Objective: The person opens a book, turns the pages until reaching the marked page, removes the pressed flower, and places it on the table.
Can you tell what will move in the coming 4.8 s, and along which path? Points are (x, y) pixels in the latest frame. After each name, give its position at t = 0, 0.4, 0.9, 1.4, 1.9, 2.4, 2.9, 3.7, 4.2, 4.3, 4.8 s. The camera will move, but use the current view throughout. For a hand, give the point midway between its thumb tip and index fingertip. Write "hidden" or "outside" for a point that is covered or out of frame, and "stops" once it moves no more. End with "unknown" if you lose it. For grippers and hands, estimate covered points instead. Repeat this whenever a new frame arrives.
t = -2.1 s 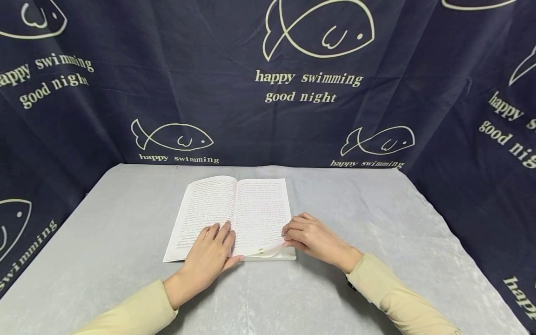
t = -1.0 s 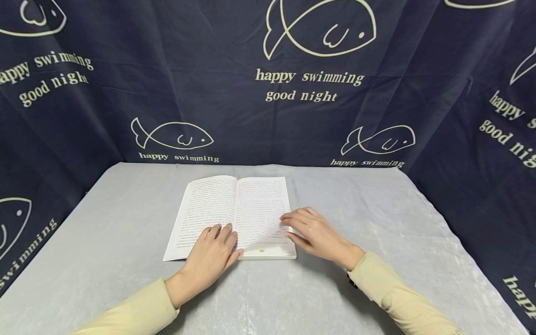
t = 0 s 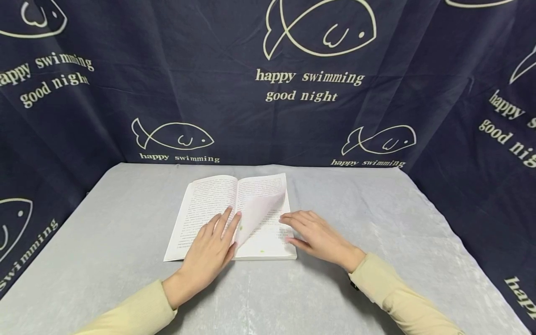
left hand: (241, 230) (240, 231) (240, 237) (240, 238) (238, 238) (236, 239) (239, 241) stops
right hand: (288, 232) (287, 239) (286, 244) (288, 250) (291, 250) (294, 241) (291, 236) (288, 232) (291, 230) (291, 228) (293, 222)

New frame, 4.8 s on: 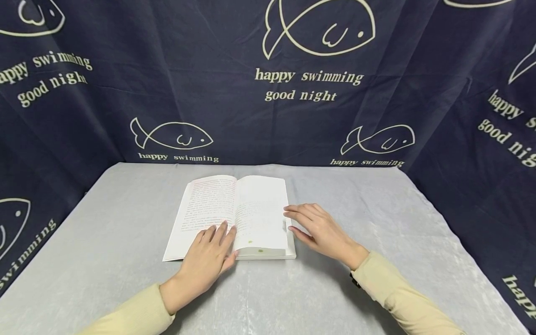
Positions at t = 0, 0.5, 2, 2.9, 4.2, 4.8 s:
left hand: (241, 241) (242, 239) (239, 233) (236, 230) (238, 245) (243, 248)
right hand: (292, 222) (291, 229) (288, 248) (291, 252) (293, 241) (293, 243)

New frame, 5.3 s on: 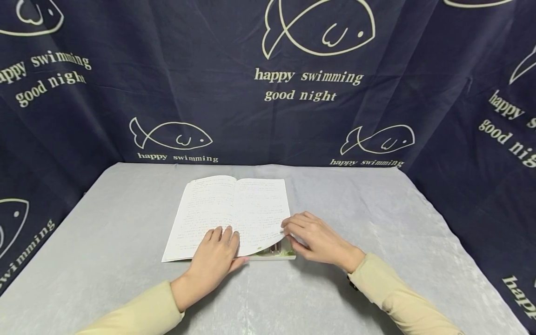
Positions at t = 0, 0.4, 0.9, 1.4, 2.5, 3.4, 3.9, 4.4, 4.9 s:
left hand: (246, 248) (245, 246) (244, 241) (241, 229) (240, 229) (239, 235) (237, 239) (236, 240) (241, 246)
right hand: (292, 238) (290, 234) (291, 224) (290, 229) (286, 245) (288, 248) (293, 245) (293, 242) (288, 236)

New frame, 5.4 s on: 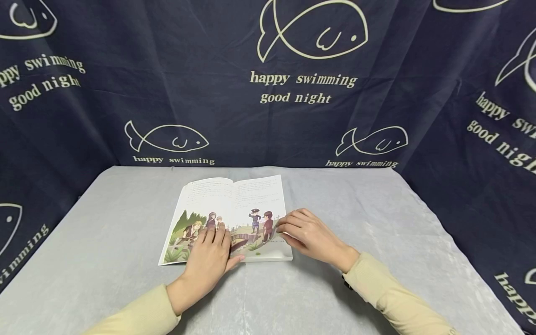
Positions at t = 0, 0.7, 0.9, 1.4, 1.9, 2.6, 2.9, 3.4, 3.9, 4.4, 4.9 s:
left hand: (239, 246) (239, 243) (238, 242) (241, 239) (241, 241) (240, 237) (239, 236) (239, 242) (239, 237) (229, 232) (225, 240)
right hand: (283, 235) (286, 231) (285, 229) (287, 230) (287, 237) (284, 248) (285, 248) (285, 248) (285, 249) (287, 251) (290, 250)

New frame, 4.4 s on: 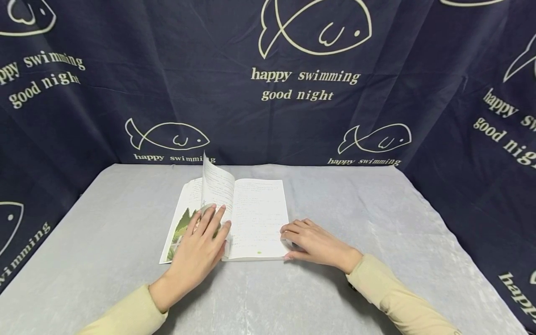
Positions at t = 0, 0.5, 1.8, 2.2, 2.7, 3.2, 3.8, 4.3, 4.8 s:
left hand: (230, 232) (226, 239) (244, 249) (245, 247) (247, 247) (245, 244) (241, 230) stops
right hand: (288, 250) (292, 249) (288, 245) (288, 242) (287, 241) (288, 229) (288, 230) (285, 239) (285, 245)

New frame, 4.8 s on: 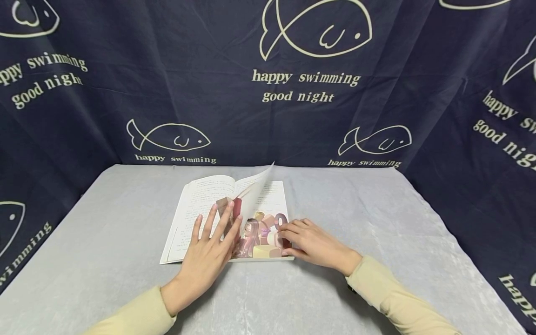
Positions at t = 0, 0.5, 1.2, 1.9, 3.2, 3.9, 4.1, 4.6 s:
left hand: (241, 232) (239, 235) (241, 237) (238, 240) (241, 247) (239, 243) (239, 242) (238, 233)
right hand: (285, 246) (285, 252) (291, 247) (290, 240) (283, 228) (283, 224) stops

